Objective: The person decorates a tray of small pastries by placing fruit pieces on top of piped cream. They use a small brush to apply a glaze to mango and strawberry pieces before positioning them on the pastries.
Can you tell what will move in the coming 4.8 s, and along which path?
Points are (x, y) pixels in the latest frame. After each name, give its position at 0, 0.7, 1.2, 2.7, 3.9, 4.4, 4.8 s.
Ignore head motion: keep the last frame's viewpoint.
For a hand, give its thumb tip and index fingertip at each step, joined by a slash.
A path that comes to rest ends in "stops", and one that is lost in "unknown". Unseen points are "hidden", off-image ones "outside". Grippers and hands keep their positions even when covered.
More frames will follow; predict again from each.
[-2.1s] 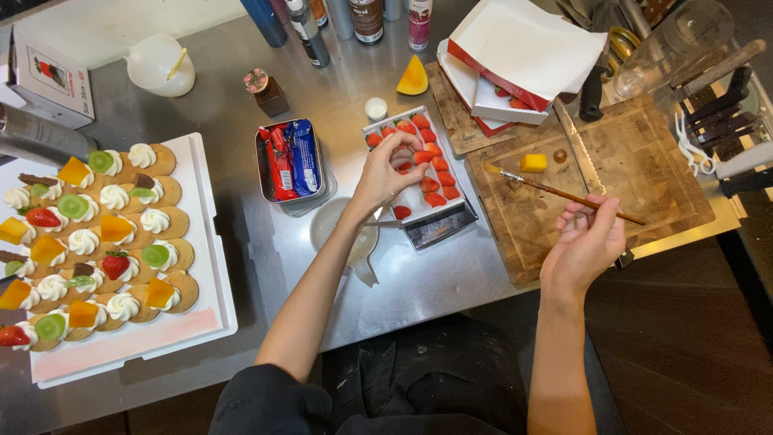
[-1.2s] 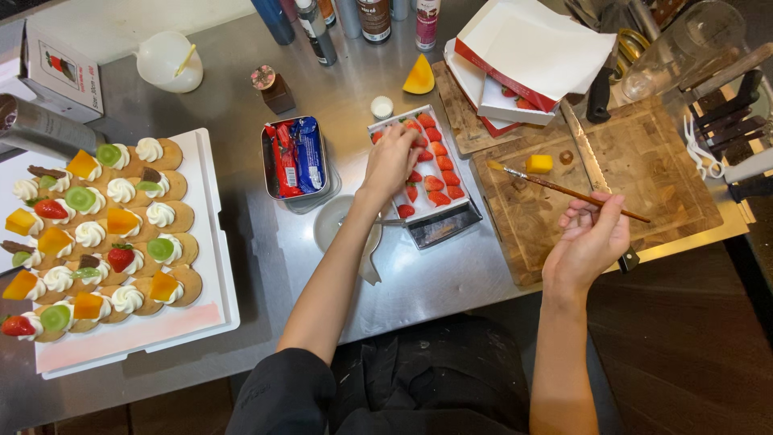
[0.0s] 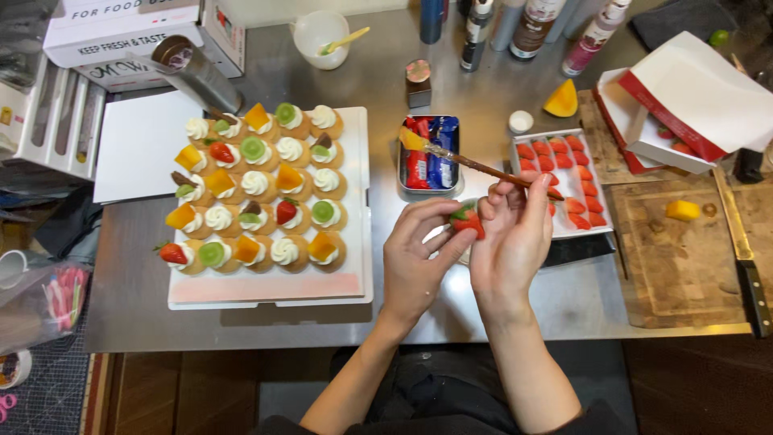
small wooden-handled glaze brush: (481, 167) (565, 254) (271, 230) (224, 204) (308, 171) (441, 209) (486, 280)
whole strawberry with green leaves: (467, 224) (475, 251) (278, 191) (213, 193) (141, 154) (173, 185) (391, 261)
left hand: (469, 236)/(454, 204) (457, 243)/(458, 231) (263, 188)/(263, 182) (196, 186)/(197, 178) (152, 159)/(157, 125) (172, 193)/(195, 164) (387, 269)/(408, 255)
right hand: (551, 184)/(523, 181) (673, 284)/(632, 273) (386, 221)/(393, 217) (343, 179)/(342, 191) (433, 204)/(417, 211) (502, 246)/(506, 223) (501, 274)/(523, 272)

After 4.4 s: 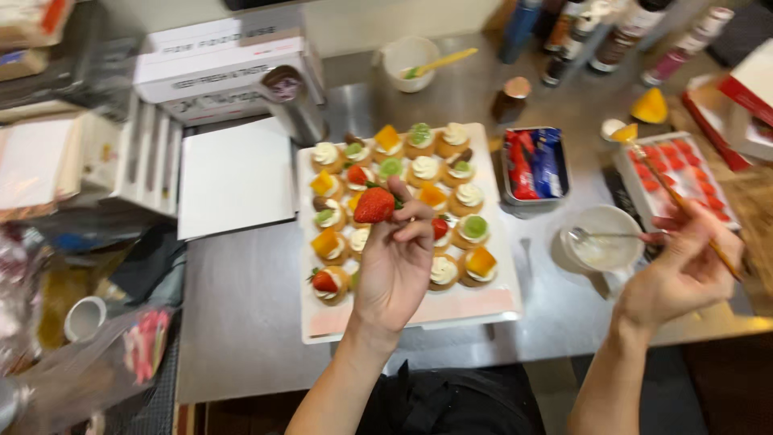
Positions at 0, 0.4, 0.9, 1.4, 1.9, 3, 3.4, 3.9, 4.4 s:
small wooden-handled glaze brush: (679, 201) (643, 277) (649, 278) stops
whole strawberry with green leaves: (374, 204) (589, 263) outside outside outside outside outside outside outside
left hand: (381, 211)/(391, 181) (592, 270)/(601, 256) outside outside outside outside outside outside outside
right hand: (700, 236)/(685, 215) (633, 272)/(648, 269) outside outside outside outside outside stops

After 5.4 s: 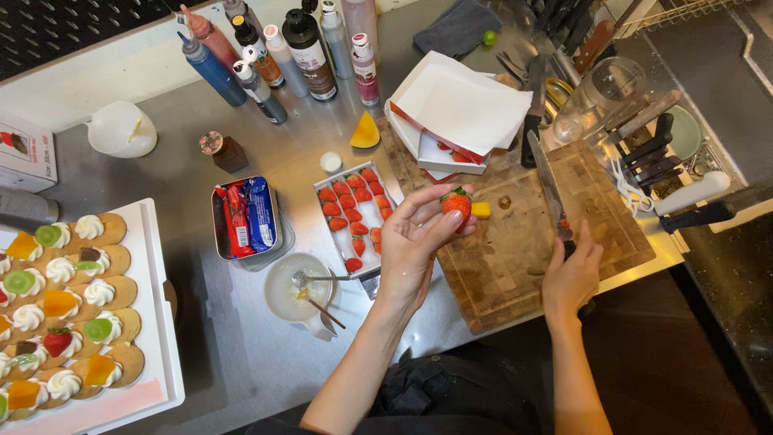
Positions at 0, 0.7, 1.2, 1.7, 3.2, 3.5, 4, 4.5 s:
small wooden-handled glaze brush: (322, 309) (322, 309) (318, 292) (315, 279) outside outside outside (73, 276)
whole strawberry with green leaves: (457, 205) (444, 206) (363, 235) (188, 270) outside outside outside outside
left hand: (455, 215)/(452, 185) (431, 212)/(431, 186) (340, 237)/(337, 228) (161, 269)/(179, 258) outside outside outside outside
right hand: (557, 240)/(586, 221) (484, 247)/(517, 206) (391, 245)/(402, 209) (336, 271)/(338, 265) (29, 408)/(91, 351) (38, 357)/(87, 311) outside/(49, 326) (199, 234)/(204, 252)

